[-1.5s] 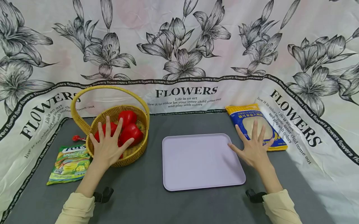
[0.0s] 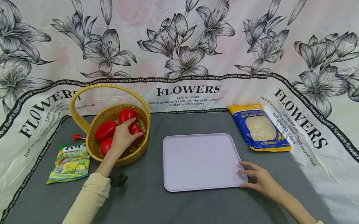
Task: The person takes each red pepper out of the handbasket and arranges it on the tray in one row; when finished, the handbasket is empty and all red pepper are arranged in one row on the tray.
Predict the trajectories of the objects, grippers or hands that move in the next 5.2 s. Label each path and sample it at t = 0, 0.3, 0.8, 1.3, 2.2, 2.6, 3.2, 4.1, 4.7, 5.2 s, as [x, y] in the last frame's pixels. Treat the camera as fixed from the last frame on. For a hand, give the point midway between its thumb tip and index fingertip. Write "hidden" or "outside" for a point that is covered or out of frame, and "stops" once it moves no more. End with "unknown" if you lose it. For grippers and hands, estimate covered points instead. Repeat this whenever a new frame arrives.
red bell pepper: [134, 131] [134, 132] [134, 133] [135, 134] [135, 135] [133, 133] [131, 132] [149, 131] [179, 134] [193, 132]
left hand: [143, 125] [140, 126] [138, 126] [139, 129] [138, 131] [135, 129] [132, 127] [150, 126] [180, 129] [195, 127]

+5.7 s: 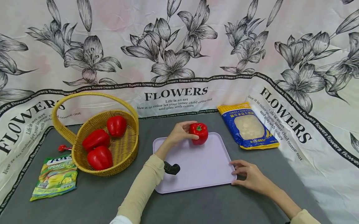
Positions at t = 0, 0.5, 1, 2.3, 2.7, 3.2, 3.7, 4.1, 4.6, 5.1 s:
red bell pepper: [198, 133] [209, 132] [216, 131] stops
left hand: [201, 129] [212, 127] [218, 127] [219, 131] [220, 129] [219, 129] [220, 129] [213, 124] [185, 131] [134, 142]

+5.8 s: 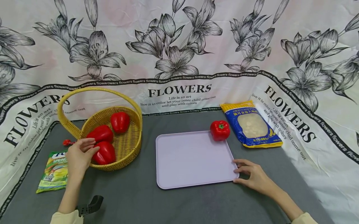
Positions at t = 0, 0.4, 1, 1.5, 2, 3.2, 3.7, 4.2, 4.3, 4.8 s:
red bell pepper: [103, 153] [108, 152] [119, 150] [120, 149] [121, 146] stops
left hand: [101, 142] [107, 145] [118, 140] [121, 138] [123, 140] [128, 141] [127, 142] stops

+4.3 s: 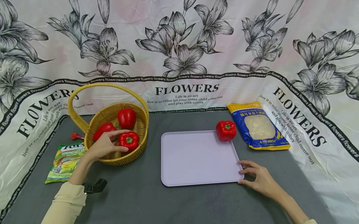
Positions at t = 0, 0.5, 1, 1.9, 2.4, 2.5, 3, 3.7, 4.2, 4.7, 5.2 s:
red bell pepper: [129, 141] [129, 141] [126, 140] [127, 129] [147, 129] [152, 128] [181, 129] [199, 130] [208, 130] stops
left hand: [133, 140] [132, 138] [127, 137] [128, 123] [147, 122] [152, 122] [182, 122] [202, 126] [211, 126] [212, 127] [193, 131]

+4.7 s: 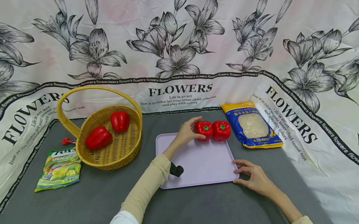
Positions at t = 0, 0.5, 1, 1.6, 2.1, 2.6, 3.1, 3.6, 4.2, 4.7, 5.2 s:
red bell pepper: [99, 138] [99, 138] [99, 138] [100, 138] [101, 137] [107, 138] [108, 140] [109, 137] [131, 138] [160, 135] [174, 133]
left hand: [206, 127] [187, 131] [124, 129] [110, 128] [110, 132] [110, 134] [112, 136] [114, 133] [134, 134] [162, 131] [176, 129]

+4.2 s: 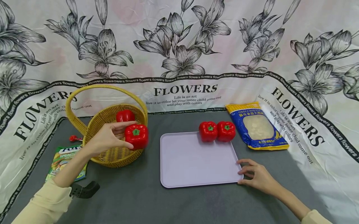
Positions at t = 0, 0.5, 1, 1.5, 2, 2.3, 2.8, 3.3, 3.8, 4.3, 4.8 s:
red bell pepper: [136, 136] [165, 135] [179, 133] [189, 131] stops
red bell pepper: [125, 118] [125, 118] [125, 118] [125, 118] [125, 118] [125, 118] [125, 118] [125, 120] [135, 131] [134, 133] [133, 136]
left hand: [139, 133] [167, 130] [181, 129] [192, 128] [193, 127] [193, 126] [154, 132] [121, 114] [131, 122] [133, 126] [134, 132]

